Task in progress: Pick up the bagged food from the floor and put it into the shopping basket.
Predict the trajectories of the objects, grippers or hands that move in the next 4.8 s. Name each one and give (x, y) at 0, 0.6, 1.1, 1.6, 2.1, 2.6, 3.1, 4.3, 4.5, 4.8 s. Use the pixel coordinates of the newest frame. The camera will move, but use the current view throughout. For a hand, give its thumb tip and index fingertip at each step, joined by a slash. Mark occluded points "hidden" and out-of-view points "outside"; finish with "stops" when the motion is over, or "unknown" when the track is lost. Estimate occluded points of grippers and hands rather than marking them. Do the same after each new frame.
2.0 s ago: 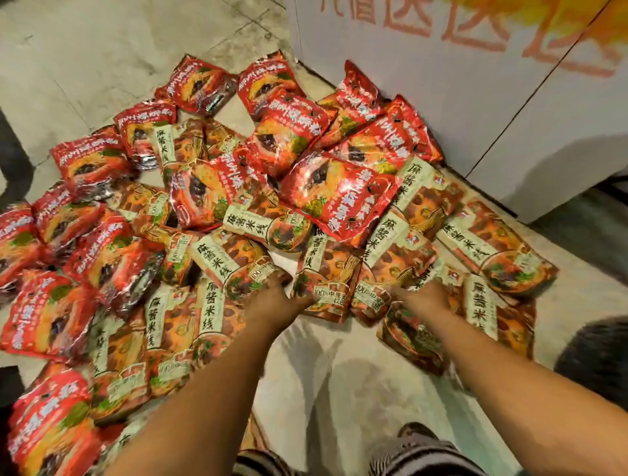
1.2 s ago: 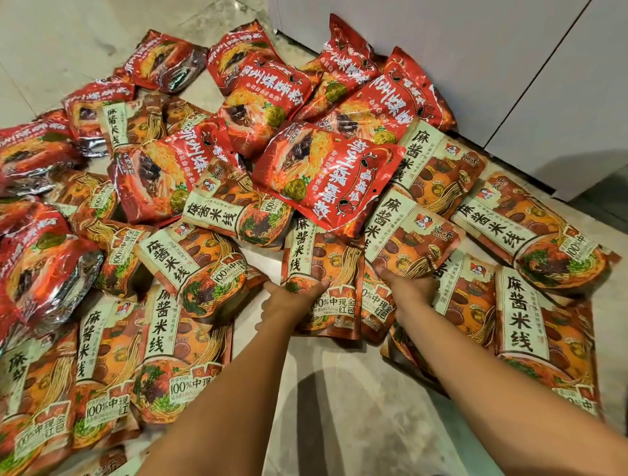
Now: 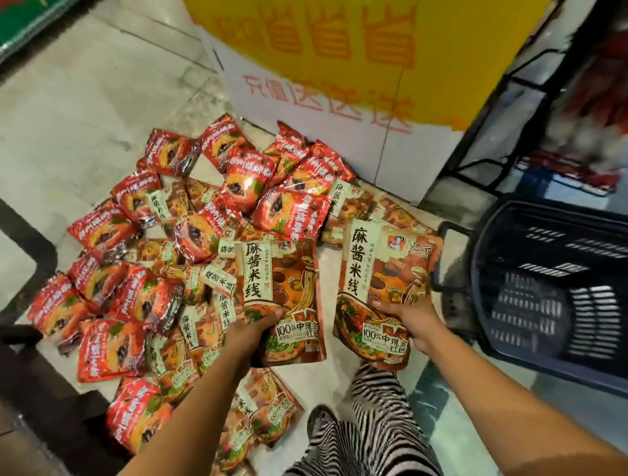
brown sesame rice noodle bag: (280, 299) (480, 305) (539, 294) (481, 298) (479, 291) (473, 293) stops
brown sesame rice noodle bag: (386, 292) outside outside (562, 309) (542, 304) (538, 299) stops
brown sesame rice noodle bag: (395, 274) (395, 274) (395, 274) (395, 274) (395, 274) (395, 274) (395, 274) (395, 274) (398, 287) (401, 289)
left hand: (283, 313)/(273, 322) (524, 330)/(475, 327) (574, 300)/(541, 302) (504, 297)/(468, 303) (495, 299)/(466, 291) (576, 263)/(535, 233) (466, 222)/(415, 198) (359, 284)/(339, 264) (367, 279)/(348, 262) (367, 281)/(349, 268)
right hand: (371, 309)/(381, 295) outside/(621, 357) outside (555, 307)/(552, 311) (533, 314)/(551, 315) (582, 282)/(596, 272) (500, 228)/(531, 212) (385, 285)/(410, 276) (392, 280)/(421, 273) (395, 281)/(426, 280)

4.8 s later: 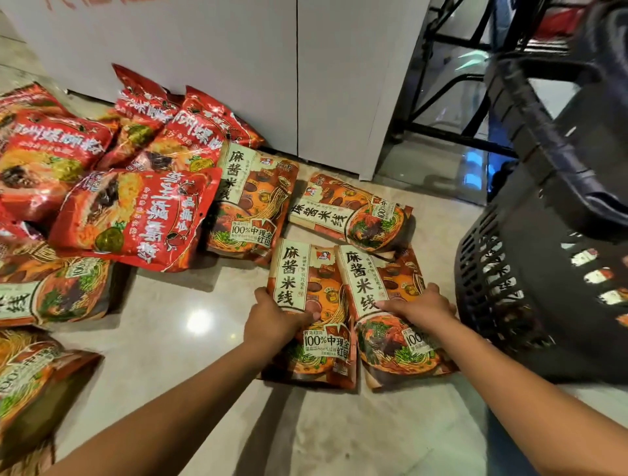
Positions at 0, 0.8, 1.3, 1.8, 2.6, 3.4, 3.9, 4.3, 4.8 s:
brown sesame rice noodle bag: (313, 312) (246, 339) (116, 396) outside outside (592, 281) (567, 267) (587, 290) (587, 290)
brown sesame rice noodle bag: (394, 312) (332, 335) (197, 327) hidden hidden outside outside outside outside
left hand: (318, 314)/(276, 296) (256, 346)/(251, 331) (83, 402)/(78, 379) unknown
right hand: (373, 303)/(424, 292) (337, 331)/(336, 318) (247, 378)/(261, 366) unknown

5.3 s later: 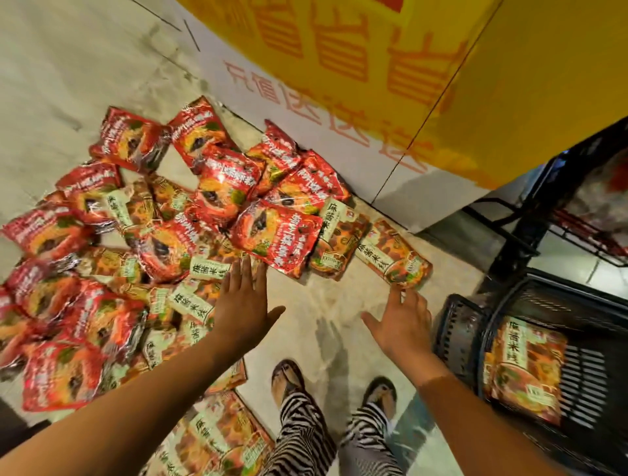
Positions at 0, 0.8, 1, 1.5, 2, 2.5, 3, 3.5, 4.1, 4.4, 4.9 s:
brown sesame rice noodle bag: (338, 238) (338, 238) (338, 238) (337, 243) (337, 245) (342, 232) (315, 187) (317, 197) (305, 187) (296, 198) (384, 263)
brown sesame rice noodle bag: (394, 254) (394, 254) (394, 254) (396, 261) (397, 262) (396, 253) (367, 231) (361, 232) (367, 253) (382, 268) (486, 337)
left hand: (287, 298)/(260, 256) (333, 256)/(313, 225) (333, 241)/(315, 211) (342, 222)/(321, 203) (335, 230)/(328, 223) (331, 208)/(329, 213) (297, 186)/(301, 190) (318, 205)/(313, 205) (305, 198)/(302, 201) (296, 204)/(293, 205) (385, 265)/(387, 265)
right hand: (364, 305)/(398, 279) (376, 269)/(402, 262) (372, 261)/(396, 256) (374, 238)/(402, 226) (377, 250)/(400, 239) (382, 242)/(391, 240) (361, 227)/(362, 222) (355, 224)/(358, 222) (359, 233)/(363, 239) (377, 235)/(382, 253) (502, 293)/(479, 300)

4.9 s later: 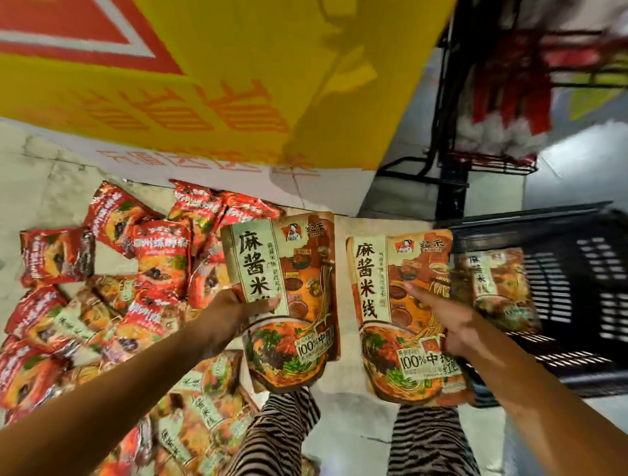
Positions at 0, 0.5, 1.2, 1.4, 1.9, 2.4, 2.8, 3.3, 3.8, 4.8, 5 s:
brown sesame rice noodle bag: (285, 299) (504, 304) (470, 304) (450, 297) (449, 284) (449, 284) hidden hidden hidden hidden hidden
brown sesame rice noodle bag: (407, 316) outside (532, 298) (508, 290) (501, 287) stops
red snail noodle bag: (209, 283) (209, 283) (209, 283) (209, 283) (209, 283) (209, 283) (209, 283) (209, 283) (232, 293) (206, 299) (211, 311)
left hand: (279, 306)/(282, 304) (541, 311)/(493, 295) (479, 301)/(465, 301) (456, 298)/(436, 299) (500, 294)/(468, 260) (390, 311)/(354, 274) (235, 347)/(195, 317) (194, 354)/(153, 342) (218, 314)/(186, 308) (202, 320)/(162, 301) (215, 323)/(204, 311)
right hand: (394, 278)/(393, 282) (622, 302)/(608, 309) (528, 277)/(527, 288) (511, 280)/(518, 286) (525, 304)/(549, 280) (432, 302)/(459, 258) (292, 327)/(321, 282) (248, 314)/(274, 282) (252, 273)/(258, 273) (175, 311)/(174, 309) (177, 320)/(178, 316)

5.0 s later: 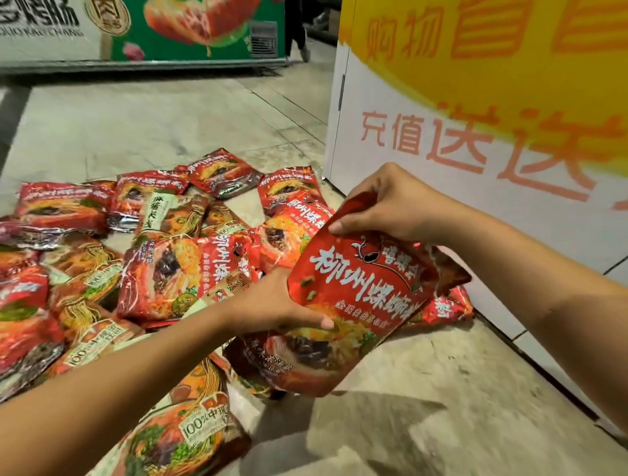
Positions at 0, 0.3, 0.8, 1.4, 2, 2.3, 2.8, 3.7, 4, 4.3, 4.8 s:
red snail noodle bag: (343, 299) (323, 328) (287, 333) (284, 334) (248, 315) (249, 330) (190, 359) hidden hidden hidden hidden
red snail noodle bag: (440, 306) (440, 306) (440, 306) (411, 281) (375, 328) (366, 341) (366, 394) hidden hidden hidden hidden
left hand: (330, 321)/(334, 288) (314, 336)/(308, 322) (294, 328)/(281, 328) (287, 329)/(273, 338) (248, 319)/(244, 319) (236, 329)/(241, 330) (184, 330)/(191, 365) unknown
right hand: (330, 228)/(336, 226) (344, 255)/(353, 239) (409, 297)/(423, 312) (397, 290)/(401, 290) (390, 318)/(377, 309) (379, 321)/(365, 321) (404, 364)/(365, 384) unknown

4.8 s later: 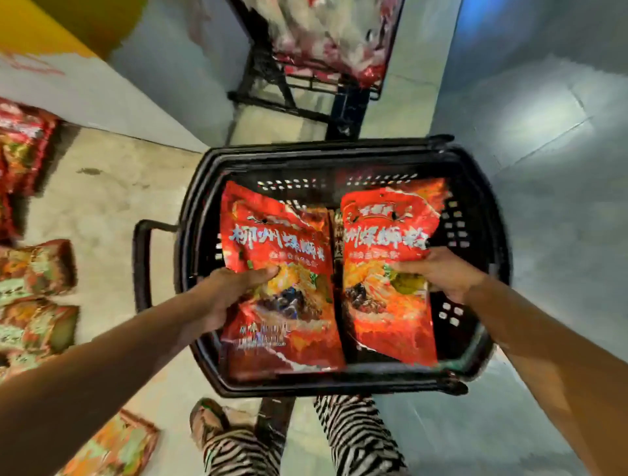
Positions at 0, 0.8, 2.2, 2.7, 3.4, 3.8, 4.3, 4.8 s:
red snail noodle bag: (280, 282) (289, 257) (260, 272) (260, 272) hidden hidden hidden hidden
red snail noodle bag: (391, 273) (372, 251) (361, 238) (361, 238) hidden hidden hidden hidden
red snail noodle bag: (25, 142) (25, 142) (25, 142) (25, 142) (25, 142) (25, 142) (25, 142) (14, 129)
left hand: (281, 272)/(282, 275) (324, 293)/(300, 235) (110, 300)/(77, 253) outside outside outside outside outside
right hand: (384, 266)/(388, 261) (336, 287)/(380, 243) (183, 274)/(221, 206) outside outside outside outside/(43, 159) (5, 152)/(28, 146)

